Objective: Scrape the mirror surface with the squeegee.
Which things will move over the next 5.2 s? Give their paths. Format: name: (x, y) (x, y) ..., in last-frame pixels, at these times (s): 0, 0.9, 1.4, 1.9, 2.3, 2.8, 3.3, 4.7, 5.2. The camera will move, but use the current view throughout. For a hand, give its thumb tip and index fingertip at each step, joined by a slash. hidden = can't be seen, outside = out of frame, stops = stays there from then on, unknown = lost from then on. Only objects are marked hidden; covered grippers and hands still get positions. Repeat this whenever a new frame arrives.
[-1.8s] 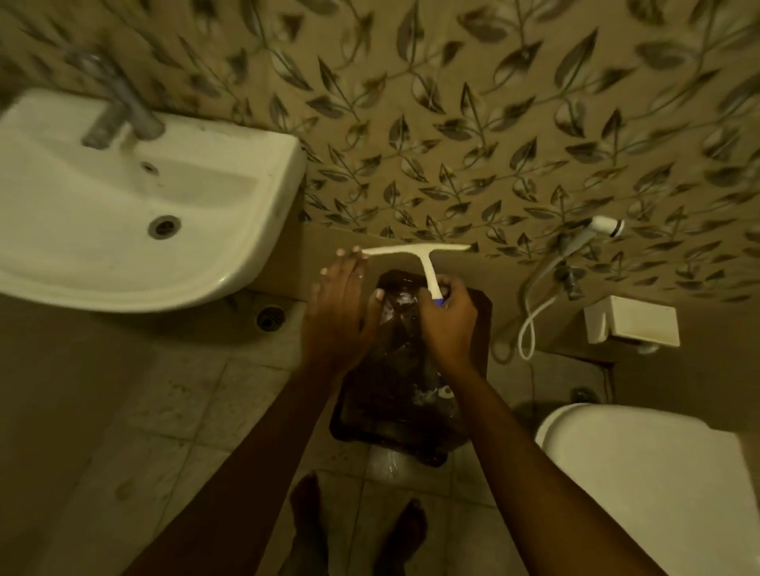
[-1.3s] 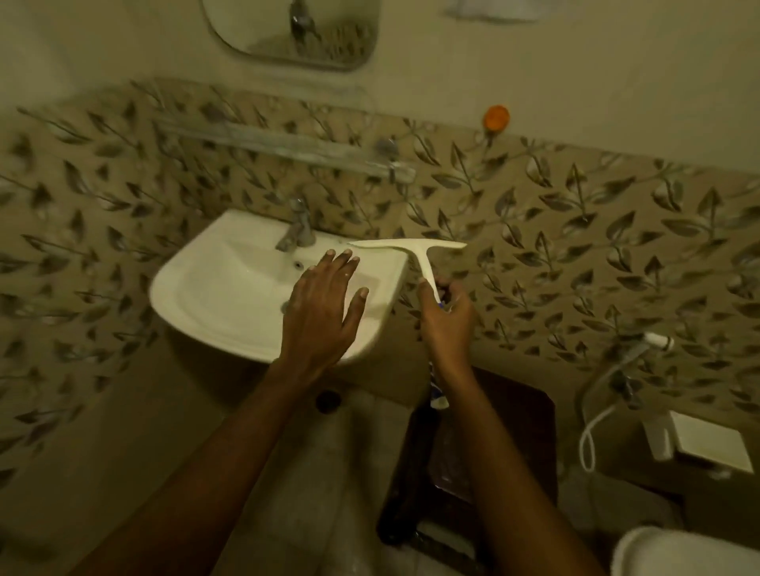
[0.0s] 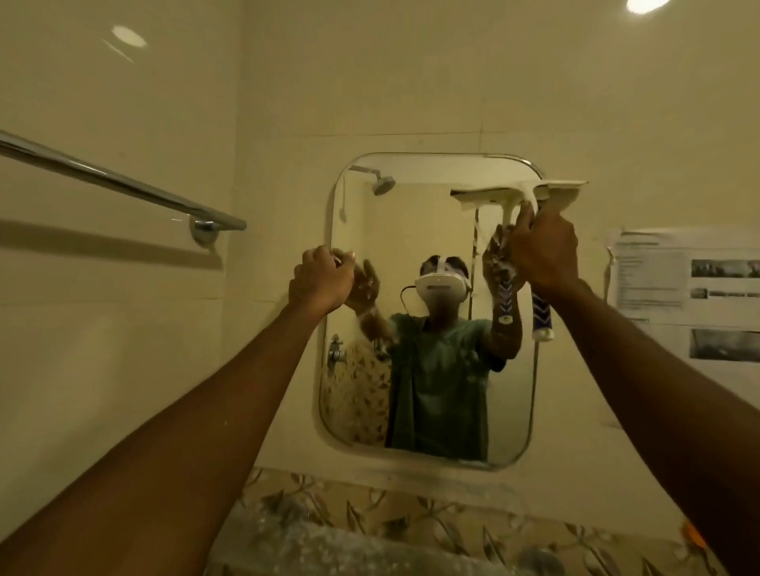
white squeegee with blue patterned handle: (534, 226) (509, 265) (507, 290) (522, 245) (514, 238) (512, 322) (519, 269) (510, 268) (515, 287)
left hand: (350, 251)/(329, 250) (329, 230)/(329, 260) (329, 232)/(329, 268) (329, 233)/(329, 268) (329, 234)/(331, 269) (328, 240)/(330, 275) (329, 243)/(329, 279) (328, 250)/(326, 284) (326, 267)/(325, 301)
right hand: (526, 202)/(526, 217) (499, 234)/(496, 268) (493, 260)/(491, 296) (506, 209)/(505, 241) (502, 204)/(498, 241) (498, 286)/(493, 324) (509, 239)/(503, 270) (503, 245)/(493, 278) (506, 257)/(499, 291)

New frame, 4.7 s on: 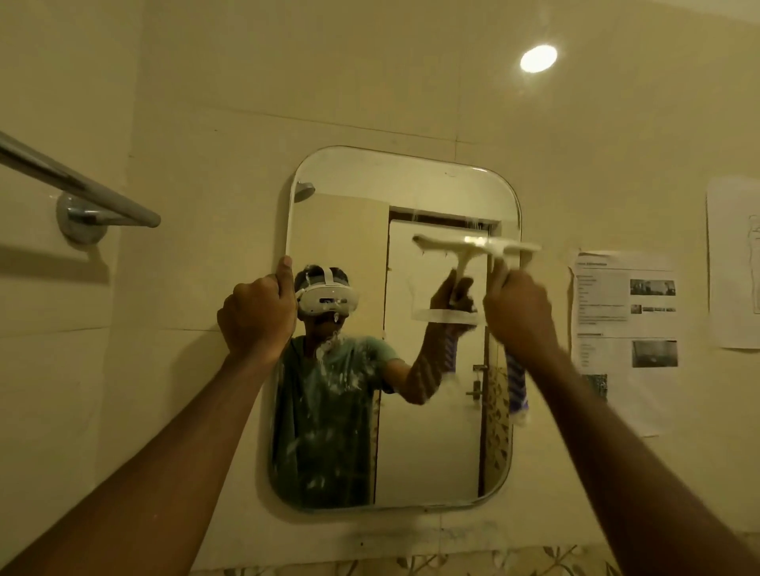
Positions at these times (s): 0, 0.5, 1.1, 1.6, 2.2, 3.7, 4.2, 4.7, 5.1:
white squeegee with blue patterned handle: (505, 286) (512, 307) (513, 405) (490, 498) (496, 521) (462, 239) (441, 322) (423, 352) (431, 214)
left hand: (286, 260)/(277, 304) (283, 282)/(277, 326) (280, 318)/(274, 365) (280, 333)/(273, 377) (280, 345)/(271, 388) (277, 207)/(282, 243) (282, 213)/(279, 247) (279, 212)/(276, 249) (269, 207)/(282, 248)
right hand: (497, 261)/(485, 297) (504, 275)/(492, 311) (503, 371)/(491, 407) (485, 473)/(475, 499) (490, 494)/(483, 536) (458, 198)/(446, 243) (436, 288)/(423, 329) (416, 320)/(403, 359) (426, 168)/(412, 214)

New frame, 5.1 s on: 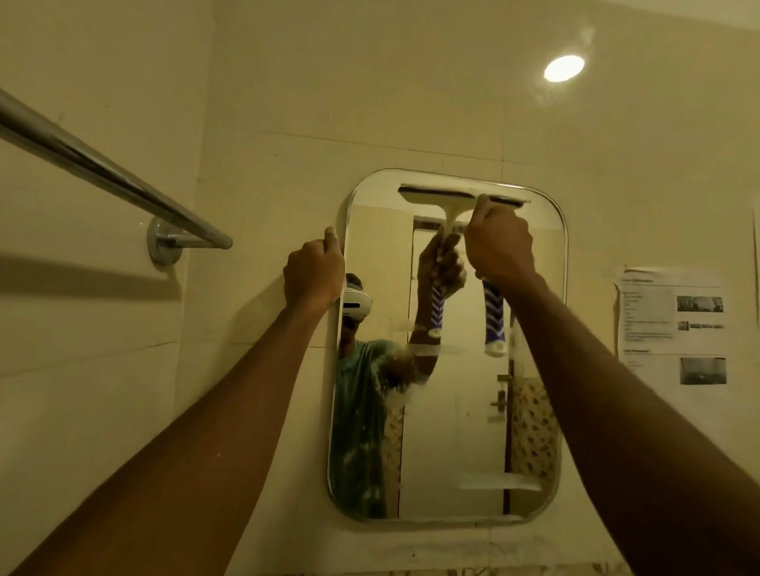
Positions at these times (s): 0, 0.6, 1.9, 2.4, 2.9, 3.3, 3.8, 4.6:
white squeegee with blue patterned handle: (486, 235) (452, 238) (460, 321) (439, 405) (423, 342) (416, 458) (443, 467) (409, 528)
left hand: (327, 227)/(337, 266) (313, 215)/(341, 263) (332, 248)/(331, 285) (328, 249)/(330, 286) (325, 269)/(329, 309) (323, 274)/(327, 309) (328, 286)/(331, 325) (326, 340)/(328, 381)
right hand: (482, 191)/(466, 234) (447, 192)/(433, 236) (456, 287)/(442, 326) (429, 397)/(419, 418) (414, 318)/(401, 344) (405, 441)/(394, 468) (441, 449)/(424, 475) (402, 504)/(390, 526)

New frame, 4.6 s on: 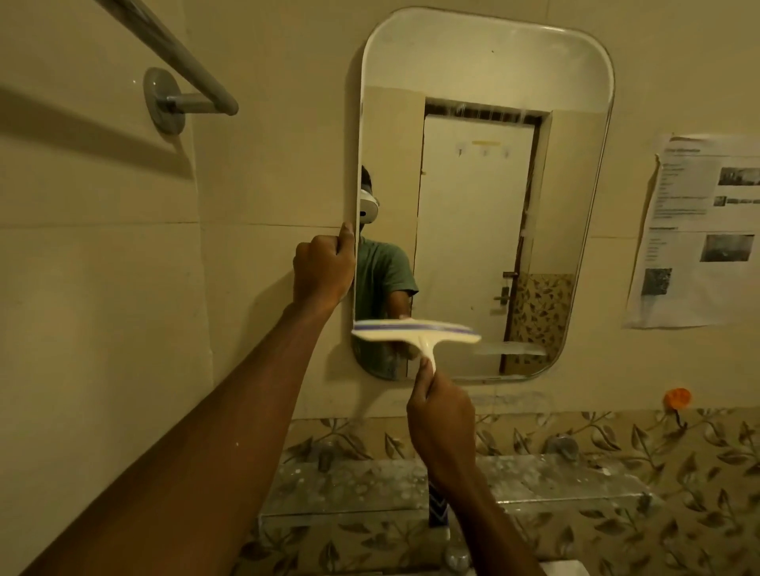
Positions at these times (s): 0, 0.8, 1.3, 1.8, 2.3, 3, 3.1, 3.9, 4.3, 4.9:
white squeegee with blue patterned handle: (429, 380) (432, 444) (516, 340) (528, 418) (562, 414) (530, 388) (523, 426) (507, 443) (481, 321) (431, 347)
left hand: (345, 219)/(349, 261) (343, 248)/(349, 281) (339, 255)/(348, 292) (336, 261)/(351, 288) (332, 261)/(346, 285) (333, 258)/(343, 287) (334, 259)/(346, 287) (336, 264)/(351, 294) (336, 259)/(349, 290) (336, 257)/(354, 288)
right hand: (423, 361)/(411, 381) (427, 423)/(418, 446) (511, 318)/(499, 351) (523, 395)/(513, 431) (562, 392)/(545, 425) (522, 376)/(511, 401) (517, 406)/(503, 432) (502, 412)/(492, 449) (472, 305)/(461, 330) (417, 343)/(431, 362)

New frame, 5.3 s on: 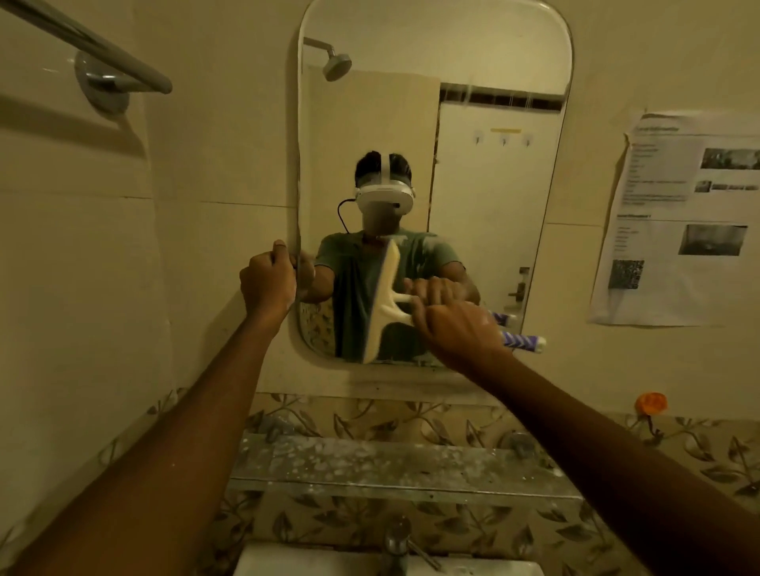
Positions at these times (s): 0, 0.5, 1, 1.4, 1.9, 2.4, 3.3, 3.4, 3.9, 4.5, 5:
white squeegee with blue patterned handle: (420, 322) (386, 302) (508, 257) (488, 201) (382, 146) (422, 84) (435, 67) (398, 55) (502, 131) (502, 168) (524, 112)
left hand: (276, 238)/(296, 266) (276, 236)/(296, 267) (274, 233)/(296, 272) (269, 235)/(299, 268) (271, 236)/(297, 267) (273, 236)/(297, 270) (274, 150)/(286, 175) (280, 124)/(295, 141) (279, 103)/(293, 142) (279, 95)/(292, 138) (283, 101)/(291, 143)
right hand: (412, 314)/(415, 302) (375, 287)/(384, 279) (495, 238)/(502, 246) (471, 193)/(484, 201) (367, 135)/(388, 148) (407, 77)/(426, 83) (421, 28)/(427, 63) (381, 19)/(390, 53) (482, 116)/(485, 135) (489, 137)/(484, 170) (516, 61)/(500, 112)

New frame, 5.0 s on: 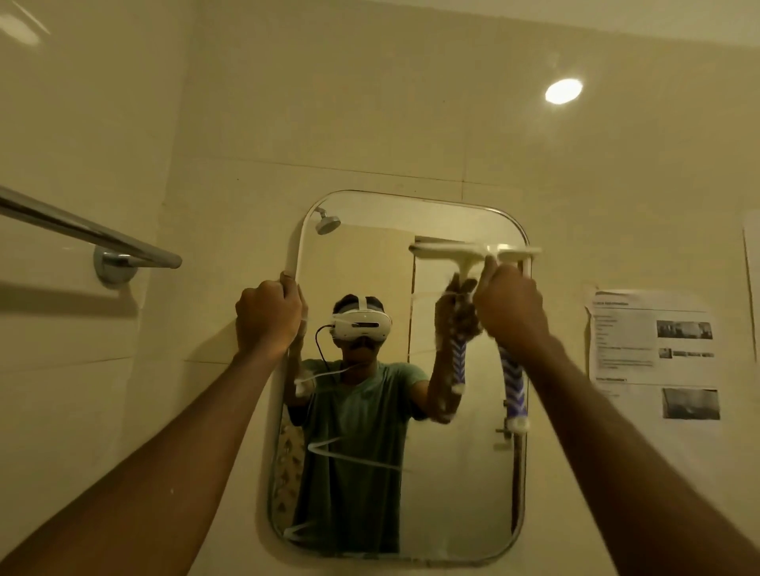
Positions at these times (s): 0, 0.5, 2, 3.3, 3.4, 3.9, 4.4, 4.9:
white squeegee with blue patterned handle: (498, 293) (507, 267) (370, 351) (433, 381) (457, 340) (488, 390) (495, 325) (490, 282)
right hand: (486, 256)/(476, 291) (499, 218)/(487, 259) (354, 316)/(350, 348) (418, 347)/(412, 381) (445, 298)/(435, 335) (480, 359)/(469, 391) (487, 295)/(473, 329) (482, 238)/(469, 276)

